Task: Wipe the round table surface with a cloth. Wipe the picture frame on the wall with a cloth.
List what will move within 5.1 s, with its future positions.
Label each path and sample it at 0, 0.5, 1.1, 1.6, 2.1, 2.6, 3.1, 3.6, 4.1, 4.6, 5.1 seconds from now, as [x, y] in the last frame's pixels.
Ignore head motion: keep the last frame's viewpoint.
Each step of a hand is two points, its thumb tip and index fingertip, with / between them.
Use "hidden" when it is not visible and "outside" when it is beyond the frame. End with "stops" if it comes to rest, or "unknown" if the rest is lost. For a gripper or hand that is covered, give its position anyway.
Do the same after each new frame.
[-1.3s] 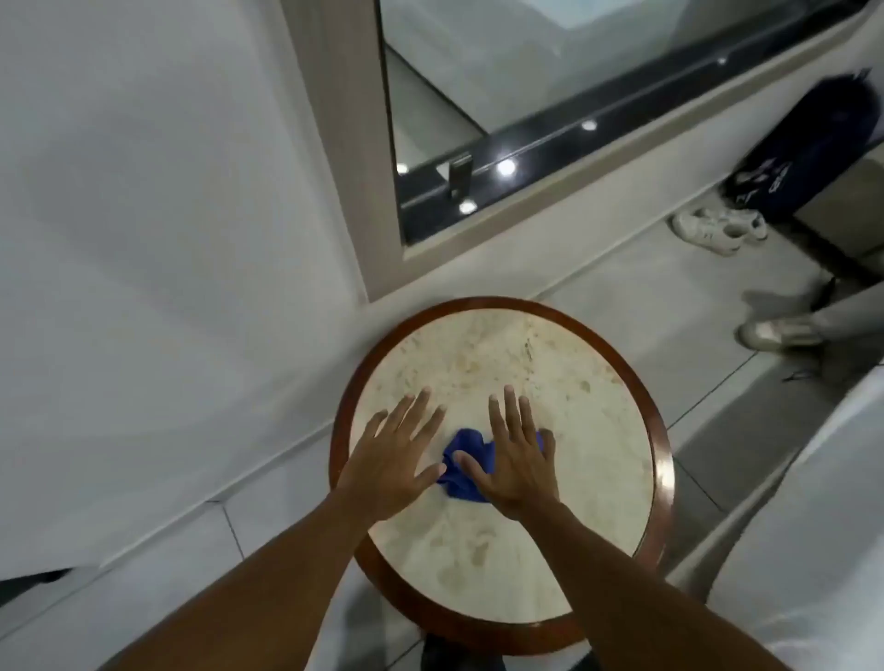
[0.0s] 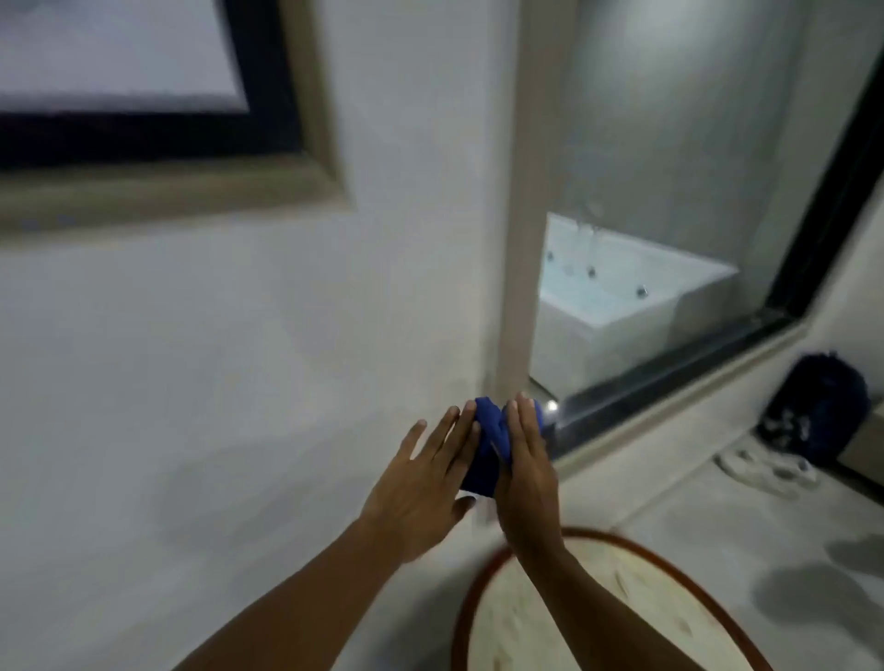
blue cloth: [500, 445] outside outside hidden outside hidden outside hidden outside outside hidden
left hand: [468, 481]/[464, 408] outside unknown

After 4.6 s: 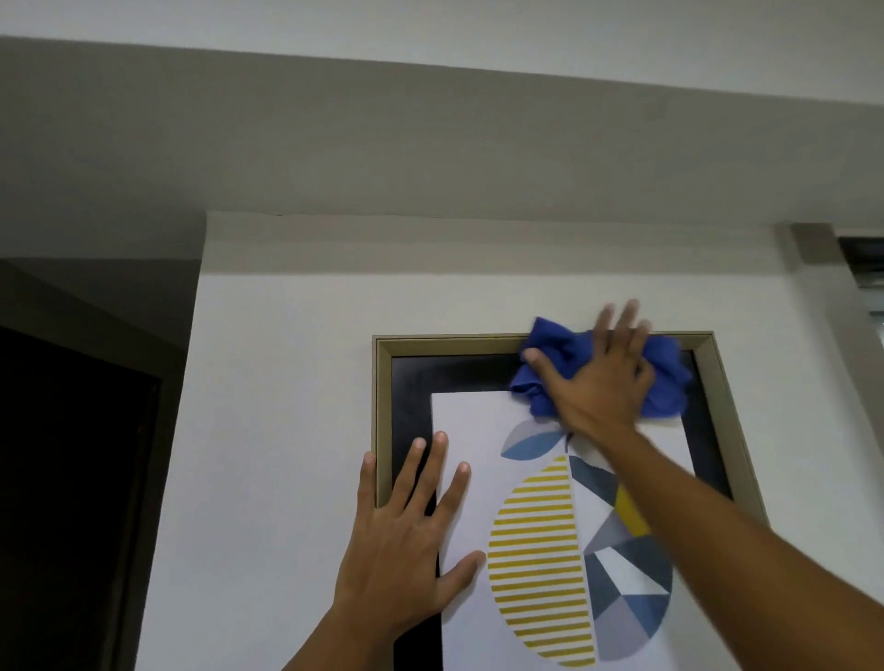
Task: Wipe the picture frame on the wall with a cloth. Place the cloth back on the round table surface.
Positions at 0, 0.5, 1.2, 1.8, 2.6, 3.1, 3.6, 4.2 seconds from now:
blue cloth: [602, 371] [475, 375] [646, 370] [470, 384] [601, 375] [565, 388] outside hidden
left hand: [481, 550]/[457, 464] [476, 558]/[456, 469] [483, 559]/[458, 475] [477, 563]/[455, 476] [484, 566]/[459, 480] [494, 589]/[474, 495] outside unknown
right hand: [519, 350]/[600, 306] [412, 372]/[474, 301] [583, 343]/[649, 307] [414, 387]/[460, 312] [539, 348]/[598, 311] [530, 377]/[558, 329] outside unknown

